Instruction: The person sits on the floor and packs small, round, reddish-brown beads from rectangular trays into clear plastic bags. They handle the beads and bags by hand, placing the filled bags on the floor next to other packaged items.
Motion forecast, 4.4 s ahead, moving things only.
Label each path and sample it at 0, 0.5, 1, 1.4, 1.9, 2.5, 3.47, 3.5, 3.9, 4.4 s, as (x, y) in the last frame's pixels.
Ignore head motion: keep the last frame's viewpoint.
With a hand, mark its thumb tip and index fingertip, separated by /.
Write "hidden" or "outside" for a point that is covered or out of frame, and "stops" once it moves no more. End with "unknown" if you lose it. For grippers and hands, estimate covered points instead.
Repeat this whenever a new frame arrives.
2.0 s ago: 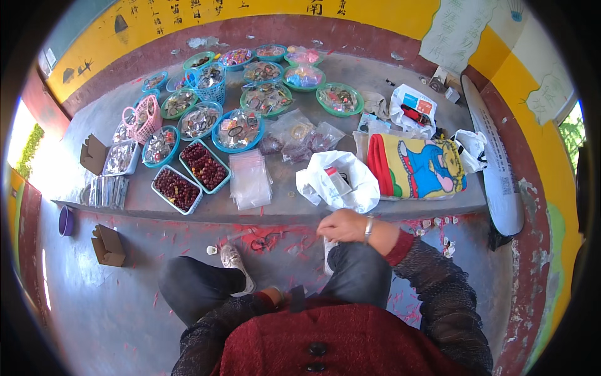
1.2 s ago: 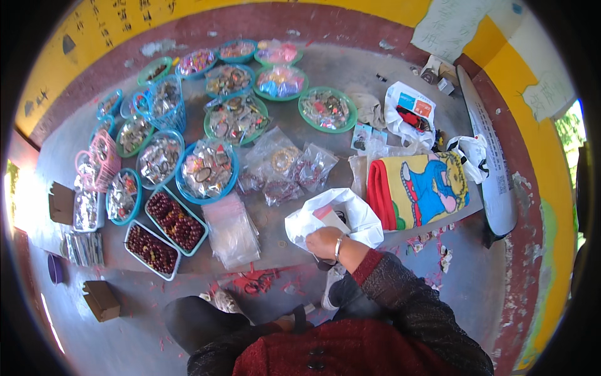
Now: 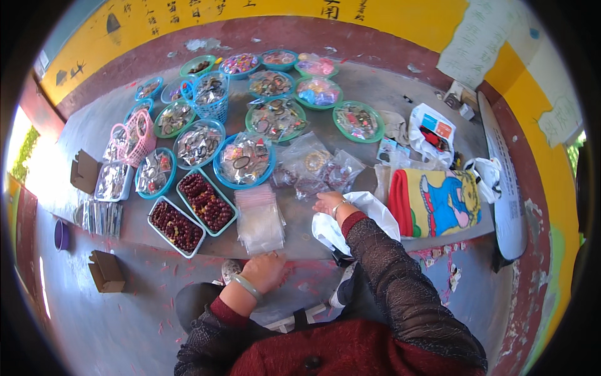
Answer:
clear plastic bag: (310, 186) (309, 191) (320, 191) (298, 193) (280, 243) (265, 247) (260, 255) (261, 253) (271, 241) (268, 254)
dark red bead bracelet: (310, 188) (309, 193) (333, 192) (315, 186) (298, 237) hidden (289, 244) (290, 241) (294, 233) (271, 257)
left hand: (285, 270)/(279, 261) (272, 275)/(269, 267) (268, 273)/(266, 268) (258, 227)/(262, 226) (248, 242)/(266, 227) (243, 238)/(264, 226) (235, 237)/(256, 225) (235, 237)/(256, 225) (250, 237)/(271, 225) (254, 235)/(277, 227)
right hand: (317, 193)/(317, 196) (321, 185)/(322, 193) (341, 182)/(339, 182) (325, 169)/(316, 168) (316, 205)/(309, 207) (323, 185)/(319, 191) (290, 213)/(283, 221) (291, 210)/(285, 218) (304, 204)/(306, 206) (300, 226)/(305, 225)

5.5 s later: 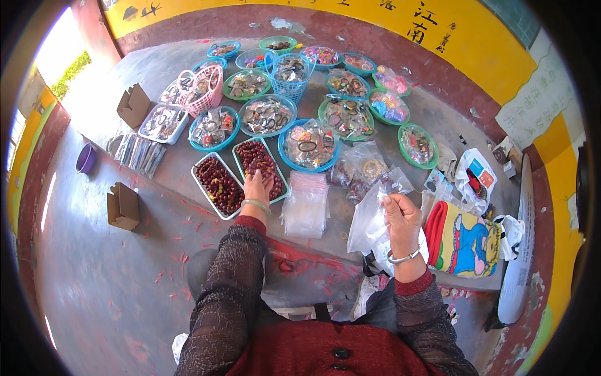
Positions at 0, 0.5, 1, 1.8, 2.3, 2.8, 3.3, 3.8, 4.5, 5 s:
clear plastic bag: (369, 218) (353, 215) (314, 191) (327, 198) hidden hidden hidden hidden hidden hidden
clear plastic bag: (395, 182) (395, 182) (395, 182) (409, 185) (387, 185) (383, 159) (344, 215) (335, 203) (346, 212) (369, 196)
dark red bead bracelet: (387, 190) (387, 190) (387, 190) (399, 188) (378, 188) (387, 168) (355, 220) (346, 207) (335, 222) (308, 202)
left hand: (257, 171)/(259, 172) (252, 176)/(256, 177) (252, 168)/(257, 161) (286, 160)/(294, 156) (281, 169)/(289, 167) (301, 169)/(309, 171) (317, 198)/(330, 200) (303, 195)/(315, 193) (312, 195)/(340, 203) (296, 192)/(306, 196)
right hand: (386, 199)/(383, 206) (365, 199)/(363, 203) (311, 218)/(312, 217) (398, 187)/(397, 188) (379, 199)/(377, 204) (409, 171)/(404, 165) (366, 188)/(358, 189) (360, 188)/(360, 190) (370, 195)/(366, 197) (399, 182)/(394, 183)

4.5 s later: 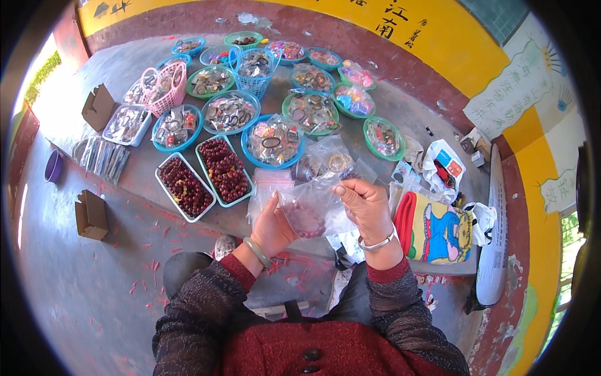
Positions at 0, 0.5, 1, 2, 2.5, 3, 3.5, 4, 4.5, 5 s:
clear plastic bag: (315, 208) (337, 190) (327, 192) (302, 191) (273, 203) (273, 202) hidden hidden hidden hidden
dark red bead bracelet: (304, 219) (275, 200) (175, 173) hidden hidden hidden hidden hidden hidden hidden
clear plastic bag: hidden hidden hidden (337, 158) (337, 158) (337, 158) (337, 158) (349, 157) (352, 163) (345, 171)
tan bead bracelet: hidden hidden hidden (340, 162) (340, 162) (340, 162) (340, 162) (351, 162) (325, 192) (294, 225)
left hand: (278, 192)/(308, 198) (262, 190)/(273, 193) (172, 164)/(174, 164) (180, 140)/(180, 135) (209, 158)/(213, 152) (220, 159)/(226, 153) (228, 157)/(234, 153) (262, 157)/(269, 153) (258, 167)/(265, 167) (288, 198)/(290, 199)
right hand: (338, 190)/(334, 192) (368, 175)/(363, 176) (351, 173)/(348, 176) (311, 182)/(311, 184) (280, 222)/(275, 227) (287, 220)/(286, 222) (342, 182)/(342, 183) (344, 180)/(343, 184) (367, 165)/(360, 158) (379, 180)/(369, 170)

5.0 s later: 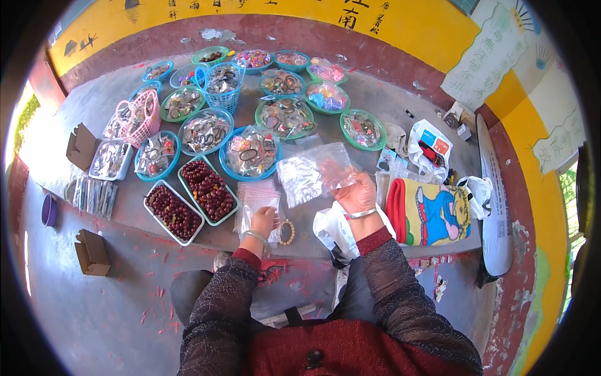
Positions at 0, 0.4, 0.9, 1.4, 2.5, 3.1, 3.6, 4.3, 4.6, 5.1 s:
clear plastic bag: (315, 174) (338, 164) (334, 167) (319, 173) (266, 191) (262, 210) (259, 210) hidden hidden hidden
tan bead bracelet: (285, 232) (289, 223) (238, 213) (179, 199) (173, 215) stops
clear plastic bag: (344, 174) (344, 174) (344, 174) (344, 174) (344, 174) (344, 174) (344, 174) (344, 174) (345, 174) (359, 180)
dark red bead bracelet: (340, 179) (340, 179) (340, 179) (340, 179) (340, 179) (340, 179) (340, 179) (340, 179) (341, 178) (358, 184)
left hand: (274, 207)/(276, 208) (295, 232)/(296, 228) (299, 229)/(298, 224) (174, 192)/(173, 195) (244, 202)/(251, 214) (250, 216)/(246, 210) (269, 238)/(264, 214) (262, 239)/(260, 217) (270, 223)/(263, 206) (279, 220)/(274, 204)
right hand: (356, 175)/(344, 167) (365, 169)/(359, 166) (365, 168)/(361, 166) (350, 169)/(345, 167) (279, 204)/(280, 204) (265, 241)/(262, 245) (293, 205)/(288, 211) (342, 194)/(342, 197) (348, 188)/(345, 192) (351, 183)/(351, 183)

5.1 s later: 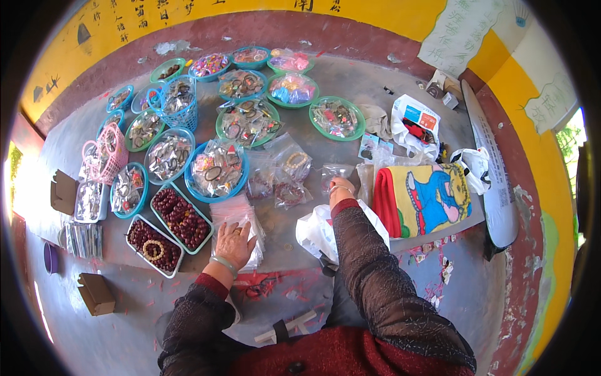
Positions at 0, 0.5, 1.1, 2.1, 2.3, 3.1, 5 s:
clear plastic bag: (337, 179) (273, 209) (250, 255) (257, 271) (256, 269) (276, 229) (239, 236)
dark red bead bracelet: (336, 183) (280, 222) (246, 266) (231, 288) (230, 289) (148, 245) hidden
left hand: (255, 239)/(247, 223) (202, 241)/(227, 234) (220, 258)/(243, 240) (234, 250)/(253, 243) (233, 248)/(252, 242) (146, 225)/(148, 224) (172, 234)/(177, 223)
right hand: (333, 179)/(333, 179) (283, 190)/(275, 190) (275, 220)/(269, 221) (257, 254)/(250, 246) (259, 254)/(252, 246) (294, 194)/(290, 191) (256, 240)/(257, 239)

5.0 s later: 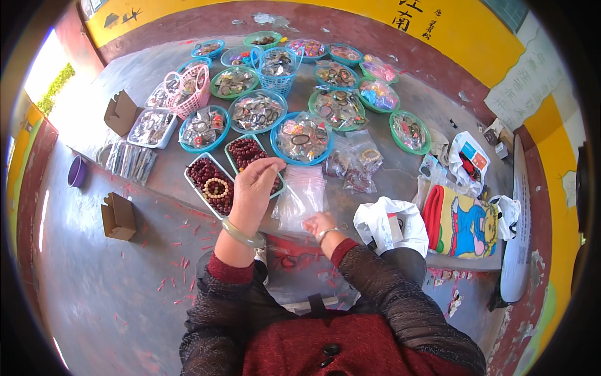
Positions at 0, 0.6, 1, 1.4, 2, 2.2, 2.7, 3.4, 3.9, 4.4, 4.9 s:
left hand: (273, 169)/(280, 163) (259, 169)/(264, 167) (261, 171)/(264, 169) (263, 171)/(267, 168) (267, 174)/(270, 169) (267, 174)/(270, 169) (271, 178)/(273, 173) (279, 181)/(281, 178) (290, 182)/(293, 176) (294, 183)/(295, 178) (296, 184)/(297, 181)
right hand: (315, 212)/(315, 213) (297, 220)/(300, 215) (285, 229)/(285, 211) (293, 232)/(292, 217) (290, 213)/(294, 201) (291, 211)/(292, 197) (285, 202)/(287, 182) (320, 172)/(320, 172) (375, 160)/(384, 165) (372, 159)/(374, 160) (386, 170)/(383, 170)

